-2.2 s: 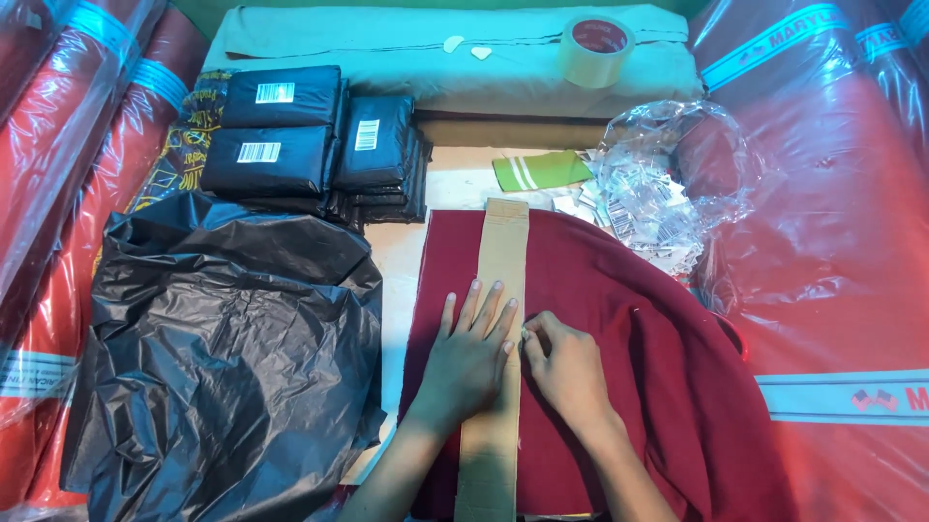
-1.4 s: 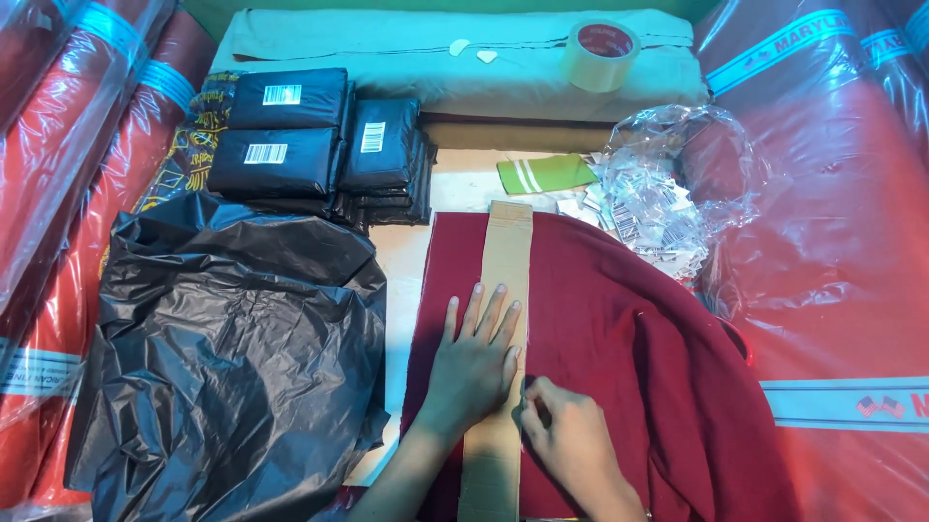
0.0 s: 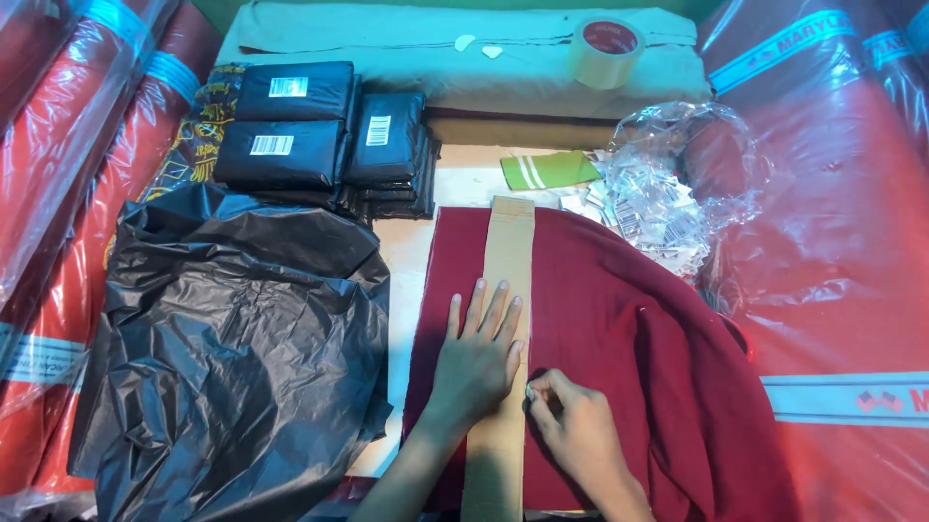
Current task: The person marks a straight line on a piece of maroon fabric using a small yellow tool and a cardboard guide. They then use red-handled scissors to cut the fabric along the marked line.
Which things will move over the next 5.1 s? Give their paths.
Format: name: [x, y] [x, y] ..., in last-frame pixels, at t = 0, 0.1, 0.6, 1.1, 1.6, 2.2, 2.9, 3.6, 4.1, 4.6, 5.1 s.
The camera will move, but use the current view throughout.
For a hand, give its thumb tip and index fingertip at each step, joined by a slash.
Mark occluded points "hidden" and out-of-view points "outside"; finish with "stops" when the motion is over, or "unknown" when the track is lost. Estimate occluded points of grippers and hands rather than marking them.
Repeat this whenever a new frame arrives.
cardboard guide strip: [501, 355] [500, 354] [503, 354] [503, 354] [501, 351] [502, 344] [503, 347] [505, 353] [504, 348] [503, 346] [505, 335]
small yellow chalk: [530, 389] [528, 389] [532, 414] [527, 468] [525, 430] hidden hidden [530, 425] [529, 421] [536, 399] [535, 216]
left hand: [523, 343]/[521, 298] [523, 342]/[520, 300] [524, 373]/[527, 330] [534, 380]/[528, 330] [517, 404]/[519, 362] [514, 390]/[520, 357] [520, 388]/[524, 361] [516, 342]/[521, 334] [527, 283]/[527, 260] [516, 269]/[528, 246] [522, 260]/[527, 231]
right hand: [534, 394]/[536, 397] [532, 396]/[533, 398] [537, 420]/[538, 419] [533, 474]/[533, 473] [530, 439]/[530, 439] [534, 470]/[536, 472] [546, 516]/outside [535, 429]/[534, 428] [532, 428]/[532, 428] [546, 406]/[542, 407] [538, 221]/[539, 215]

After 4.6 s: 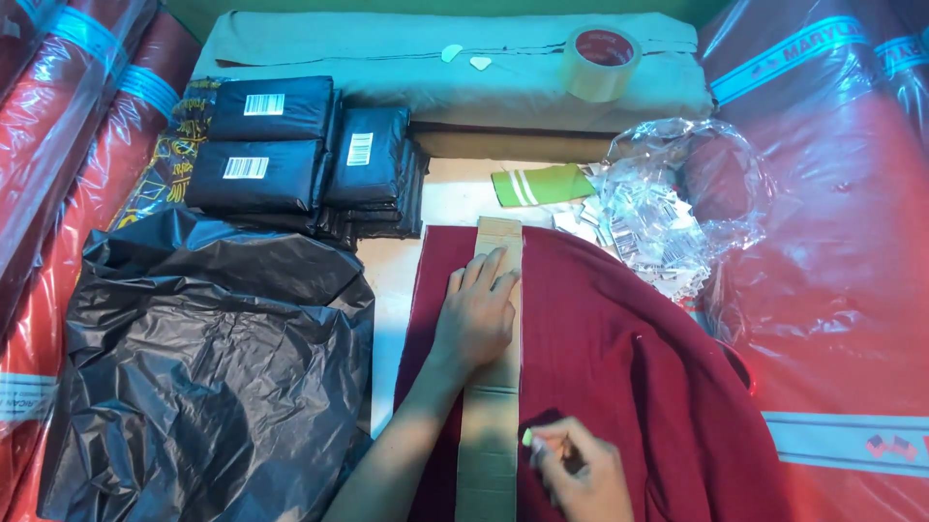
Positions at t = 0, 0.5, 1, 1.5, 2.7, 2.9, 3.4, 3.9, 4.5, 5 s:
cardboard guide strip: [492, 380] [493, 371] [495, 373] [494, 373] [470, 409] [476, 419] [484, 420] stops
small yellow chalk: [527, 436] [527, 239] [523, 234] hidden [521, 376] [531, 374] [521, 359] [519, 369] [514, 420] [517, 441]
left hand: [506, 297]/[518, 273] [512, 289]/[517, 258] [511, 293]/[513, 245] [512, 292]/[516, 244] [485, 371]/[489, 337] [496, 388]/[498, 345] [507, 392]/[514, 349] stops
right hand: [537, 444]/[533, 444] [530, 245]/[530, 237] [525, 241]/[527, 234] [526, 236]/[527, 232] [530, 385]/[527, 380] [537, 383]/[536, 374] [527, 367]/[528, 367] [525, 375]/[526, 374] [520, 438]/[523, 440] [522, 451]/[524, 450]

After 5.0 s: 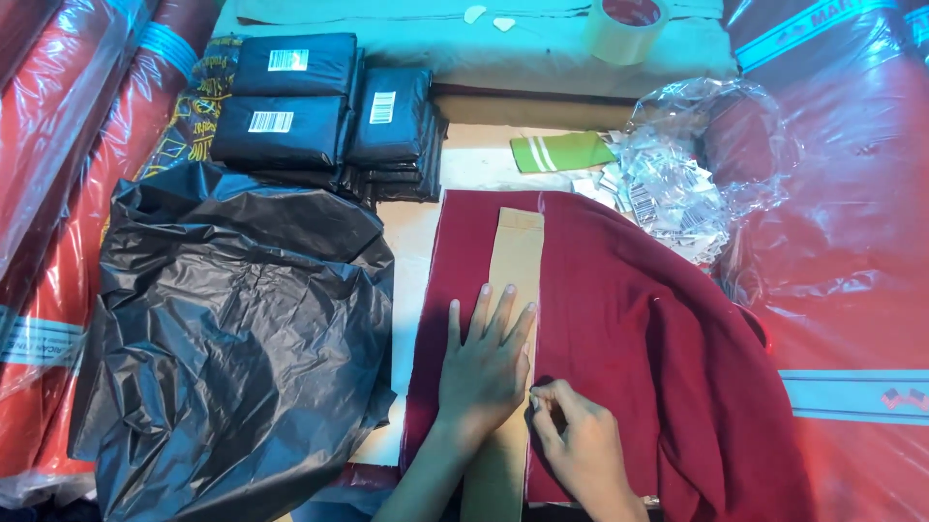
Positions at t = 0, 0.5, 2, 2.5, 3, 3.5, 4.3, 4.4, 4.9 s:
cardboard guide strip: [504, 371] [504, 370] [509, 368] [509, 368] [530, 395] [477, 335] [504, 228] [507, 193] [513, 150]
small yellow chalk: [533, 396] hidden [570, 434] [562, 426] [567, 428] [646, 395] [546, 229] [545, 187] [526, 143]
left hand: [528, 350]/[533, 305] [526, 349]/[533, 305] [489, 384]/[478, 360] [505, 422]/[490, 354] [529, 435]/[520, 391] [400, 321]/[392, 316] [477, 226]/[470, 237] [490, 203]/[478, 201] [490, 152]/[504, 180]
right hand: [538, 405]/[539, 404] [537, 439]/[535, 440] [579, 437]/[575, 436] [572, 429]/[566, 427] [572, 429]/[567, 420] [652, 407]/[656, 398] [554, 231]/[552, 227] [546, 186]/[553, 182] [540, 148]/[529, 131]

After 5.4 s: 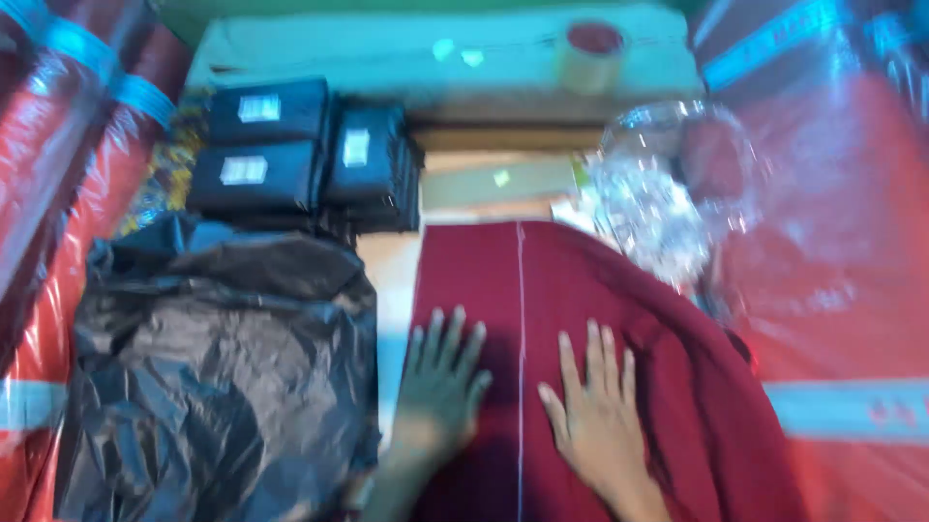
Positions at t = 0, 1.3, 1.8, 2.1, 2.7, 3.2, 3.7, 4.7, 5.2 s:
red-handled scissors: hidden [686, 339] [795, 357] [650, 412] [648, 343] [675, 332] [639, 279] [580, 356] [610, 405]
left hand: [488, 380]/[483, 328] [467, 397]/[464, 355] [466, 395]/[462, 355] [466, 393]/[464, 352] [474, 368]/[466, 333] [503, 237]/[499, 216] [495, 208]/[495, 200] [491, 375]/[487, 326] [511, 429]/[511, 376]
right hand: [543, 392]/[563, 337] [692, 359]/[703, 334] [771, 376]/[815, 344] [645, 422]/[663, 395] [637, 349]/[659, 327] [658, 348]/[688, 314] [636, 282]/[658, 253] [582, 382]/[591, 341] [606, 425]/[624, 386]

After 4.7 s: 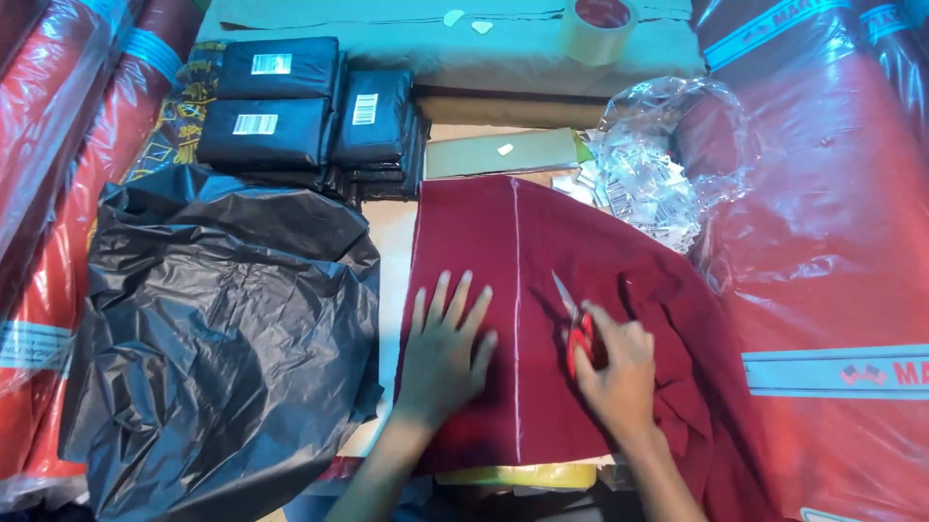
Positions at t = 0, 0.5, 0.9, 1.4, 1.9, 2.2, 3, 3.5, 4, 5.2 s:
red-handled scissors: [576, 322] [604, 367] [571, 336] [573, 333] [575, 337] [585, 342] [581, 344] [577, 340] [578, 341] [601, 415]
left hand: [493, 335]/[490, 289] [511, 384]/[512, 335] [515, 387]/[520, 340] [534, 301]/[522, 255] [554, 305]/[532, 250] [555, 193]/[562, 186] [569, 185]/[574, 166] [533, 253]/[516, 210] [521, 250]/[488, 198] [502, 466]/[503, 445]
right hand: [578, 346]/[587, 306] [600, 384]/[617, 347] [562, 359]/[581, 324] [559, 350]/[582, 322] [562, 354]/[580, 335] [571, 353]/[596, 331] [576, 352]/[592, 332] [574, 353]/[589, 328] [575, 357]/[591, 331] [582, 421]/[581, 397]

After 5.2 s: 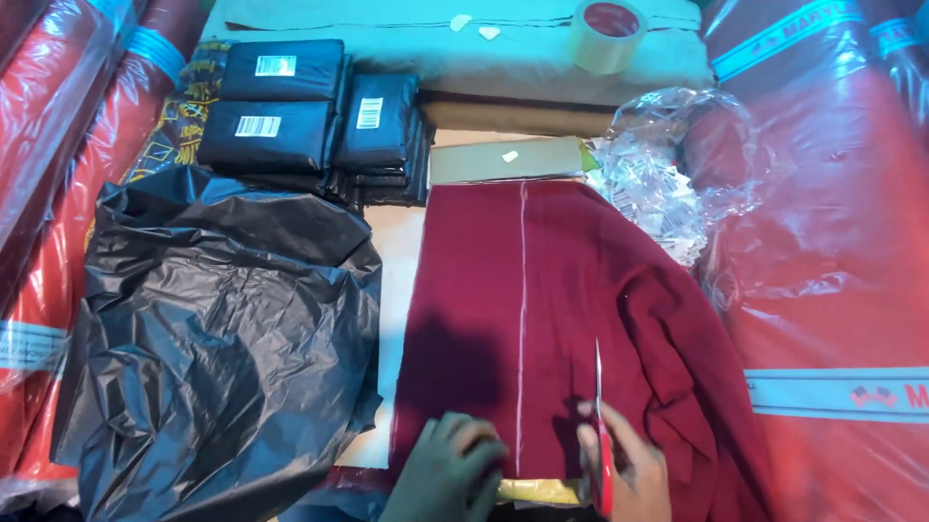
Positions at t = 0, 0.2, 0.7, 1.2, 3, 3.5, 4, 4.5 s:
red-handled scissors: [601, 428] [604, 459] [592, 480] [549, 445] hidden hidden [525, 517] [527, 520]
left hand: [497, 476]/[499, 456] [501, 473]/[498, 461] [501, 441]/[498, 435] [502, 447]/[500, 439] [513, 458]/[517, 479] stops
right hand: [581, 433]/[580, 408] [585, 469]/[587, 441] [570, 478]/[582, 449] [551, 463]/[557, 426] unknown

